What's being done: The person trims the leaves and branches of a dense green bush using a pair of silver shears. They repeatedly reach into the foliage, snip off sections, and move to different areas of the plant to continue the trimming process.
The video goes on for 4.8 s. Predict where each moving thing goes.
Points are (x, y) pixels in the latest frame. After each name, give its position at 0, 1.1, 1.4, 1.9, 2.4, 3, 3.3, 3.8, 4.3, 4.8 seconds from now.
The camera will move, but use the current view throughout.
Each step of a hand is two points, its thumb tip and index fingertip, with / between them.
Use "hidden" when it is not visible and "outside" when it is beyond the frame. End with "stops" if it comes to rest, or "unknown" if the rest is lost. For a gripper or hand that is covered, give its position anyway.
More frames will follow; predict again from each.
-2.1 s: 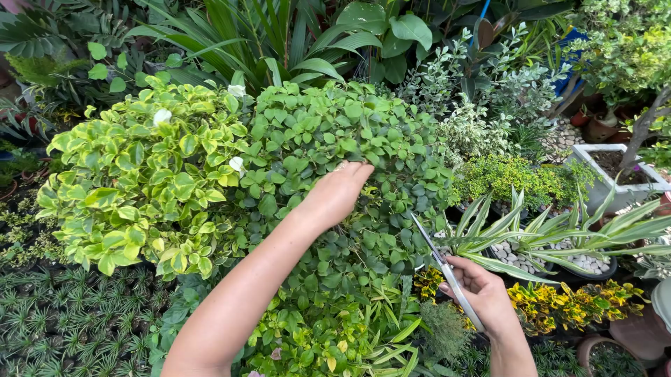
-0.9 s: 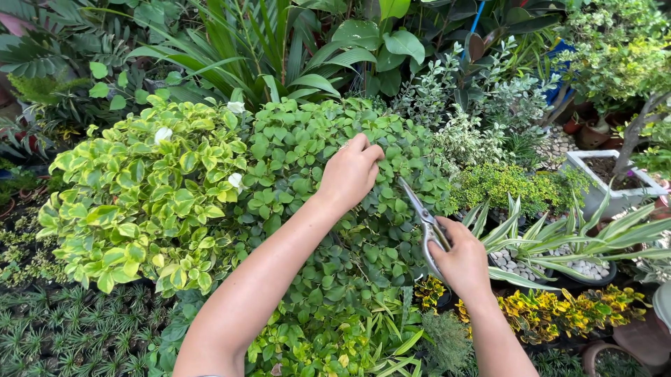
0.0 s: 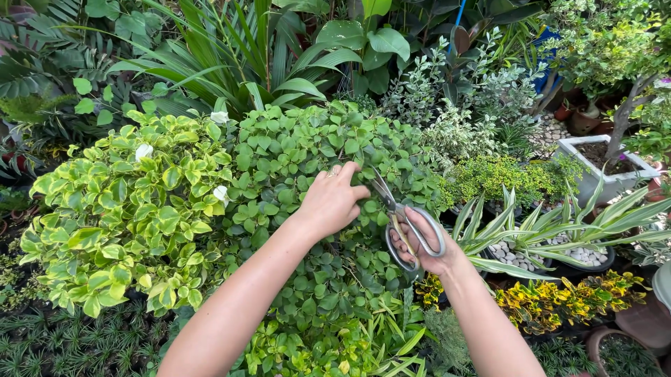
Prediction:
silver shears: (397, 214) (405, 202) (403, 201) (430, 243) (353, 307) (332, 286) (371, 273) (423, 250) (446, 244) (430, 245)
left hand: (351, 211)/(364, 199) (370, 151)/(373, 148) (372, 155)/(375, 153) (265, 251)/(265, 239) (263, 274)/(258, 258) (261, 290)/(264, 282) (256, 256)/(260, 245) (359, 157)/(361, 153) (356, 140)/(359, 140) (363, 144)/(357, 144)
right hand: (407, 210)/(397, 223) (422, 199)/(393, 212) (417, 197)/(397, 211) (449, 256)/(414, 248) (366, 325)/(352, 314) (348, 305)/(326, 285) (364, 296)/(370, 267) (429, 272)/(429, 240) (456, 270)/(453, 242) (440, 269)/(437, 240)

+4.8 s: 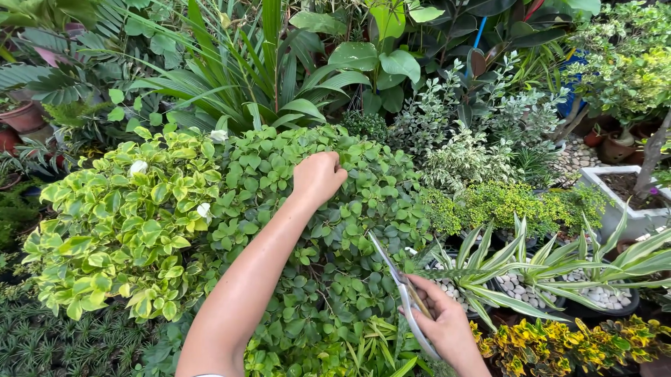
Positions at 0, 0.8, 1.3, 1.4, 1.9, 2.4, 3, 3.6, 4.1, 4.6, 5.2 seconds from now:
silver shears: (401, 282) (428, 224) (419, 194) (411, 186) (397, 163) (397, 161) (379, 227) (372, 237) (375, 233) (401, 207) (394, 234)
left hand: (340, 173)/(335, 172) (374, 158)/(379, 157) (347, 157)/(353, 153) (344, 161)/(350, 153) (339, 152)/(345, 149) (333, 152)/(335, 145) (353, 168)/(352, 163) (344, 206)/(348, 189) (352, 215)/(316, 162) (349, 201)/(322, 166) (343, 218)/(317, 165)
right hand: (408, 309)/(409, 277) (434, 243)/(436, 221) (425, 213)/(428, 192) (418, 205)/(419, 183) (402, 175)/(405, 157) (405, 180)/(409, 159) (383, 240)/(388, 220) (376, 254)/(382, 231) (381, 251)/(385, 230) (407, 227)/(414, 202) (406, 265)/(407, 231)

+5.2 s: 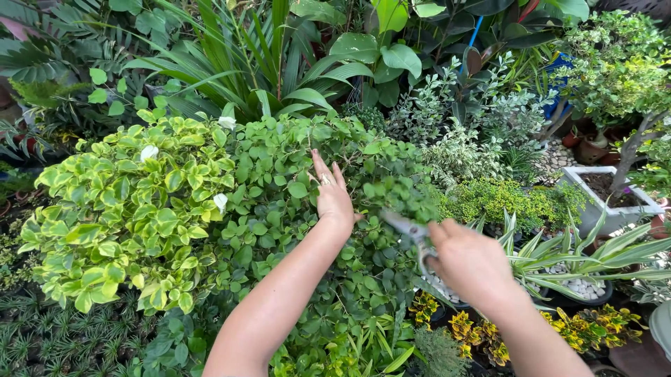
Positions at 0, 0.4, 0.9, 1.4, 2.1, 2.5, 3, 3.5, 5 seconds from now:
silver shears: (418, 235) (387, 192) (361, 180) (361, 190) (364, 179) (383, 182) (380, 181) (370, 176) (372, 172)
right hand: (431, 266)/(432, 231) (393, 210)/(400, 186) (376, 188)/(376, 179) (369, 181)/(371, 174) (380, 181)/(380, 177) (402, 190)/(404, 188) (393, 177)/(390, 173) (385, 174)/(383, 172) (387, 178)/(388, 173)

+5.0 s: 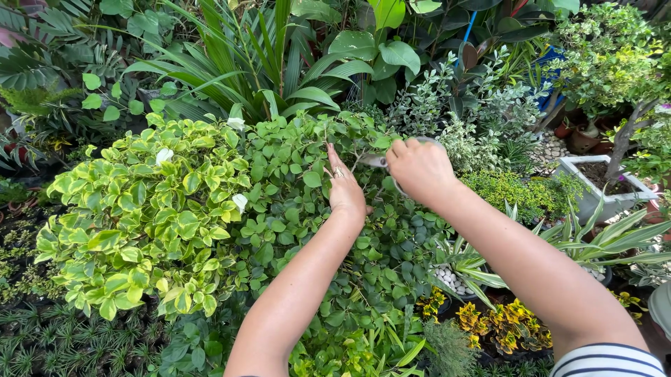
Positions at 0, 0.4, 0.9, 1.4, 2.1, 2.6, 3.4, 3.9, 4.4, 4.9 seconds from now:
silver shears: (385, 162) (397, 113) (379, 115) (397, 120) (377, 123) (380, 149) (403, 162) (438, 154) (425, 181) (429, 175)
left hand: (368, 213)/(345, 165) (367, 213)/(346, 168) (367, 210)/(348, 171) (367, 211)/(350, 170) (366, 211)/(348, 170) (367, 211)/(345, 169) (372, 211)/(350, 169) (374, 212)/(350, 169) (376, 210)/(355, 161) (350, 197)/(377, 163)
right hand: (400, 168)/(401, 162) (387, 145)/(385, 135) (373, 149)/(372, 140) (382, 153)/(385, 153) (373, 152)/(373, 142) (396, 155)/(399, 144) (420, 172)/(418, 161) (413, 165)/(411, 157) (446, 192)/(436, 174) (450, 183)/(442, 168)

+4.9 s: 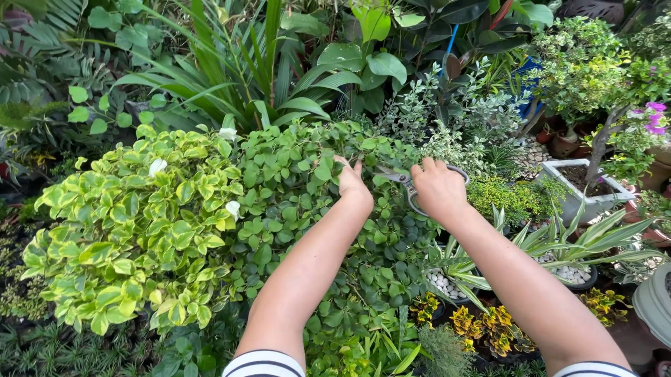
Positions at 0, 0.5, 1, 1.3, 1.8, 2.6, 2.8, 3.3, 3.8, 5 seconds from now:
silver shears: (408, 180) (398, 170) (415, 142) (405, 131) (393, 162) (391, 156) (390, 157) (399, 164) (392, 158) (390, 163)
left hand: (334, 204)/(359, 170) (359, 208)/(341, 159) (332, 196)/(347, 162) (337, 199)/(351, 165) (357, 205)/(344, 159) (361, 213)/(338, 156) (360, 212)/(338, 157) (362, 213)/(341, 157) (362, 212)/(340, 157) (362, 212)/(336, 159)
right hand: (428, 187)/(420, 173) (417, 177)/(409, 164) (387, 160)/(387, 157) (381, 152)/(379, 149) (410, 163)/(403, 155) (405, 156)/(396, 146) (404, 157)/(395, 146) (413, 165)/(408, 157) (408, 162)/(402, 149) (383, 178)/(386, 171)

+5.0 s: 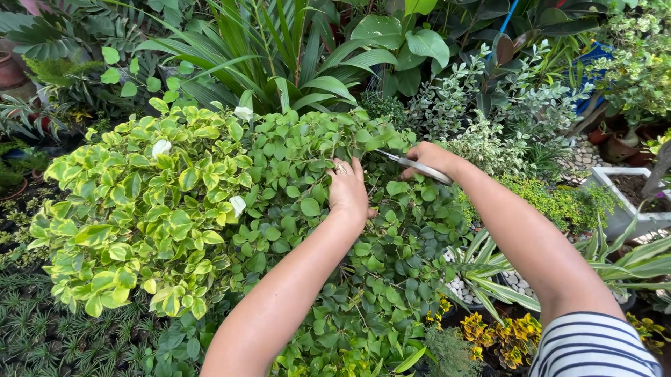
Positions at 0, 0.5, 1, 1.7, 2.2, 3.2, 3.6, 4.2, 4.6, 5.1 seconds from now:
silver shears: (412, 164) (429, 171) (417, 179) (408, 185) (401, 182) (410, 177) (409, 181) (436, 196) (426, 151) (374, 162)
left hand: (372, 217)/(351, 156) (375, 218)/(355, 154) (375, 216)/(356, 155) (375, 215)/(355, 153) (377, 212)/(357, 149) (378, 211)/(355, 152) (377, 211)/(354, 152) (379, 210)/(352, 156) (382, 209)/(351, 157) (379, 211)/(345, 172)
right hand: (402, 180)/(407, 172) (446, 175)/(441, 173) (414, 194)/(414, 189) (403, 197)/(408, 196) (394, 194)/(400, 193) (404, 184)/(412, 196) (405, 192)/(415, 198) (430, 217)/(438, 194) (436, 173)/(439, 147) (371, 176)/(375, 172)

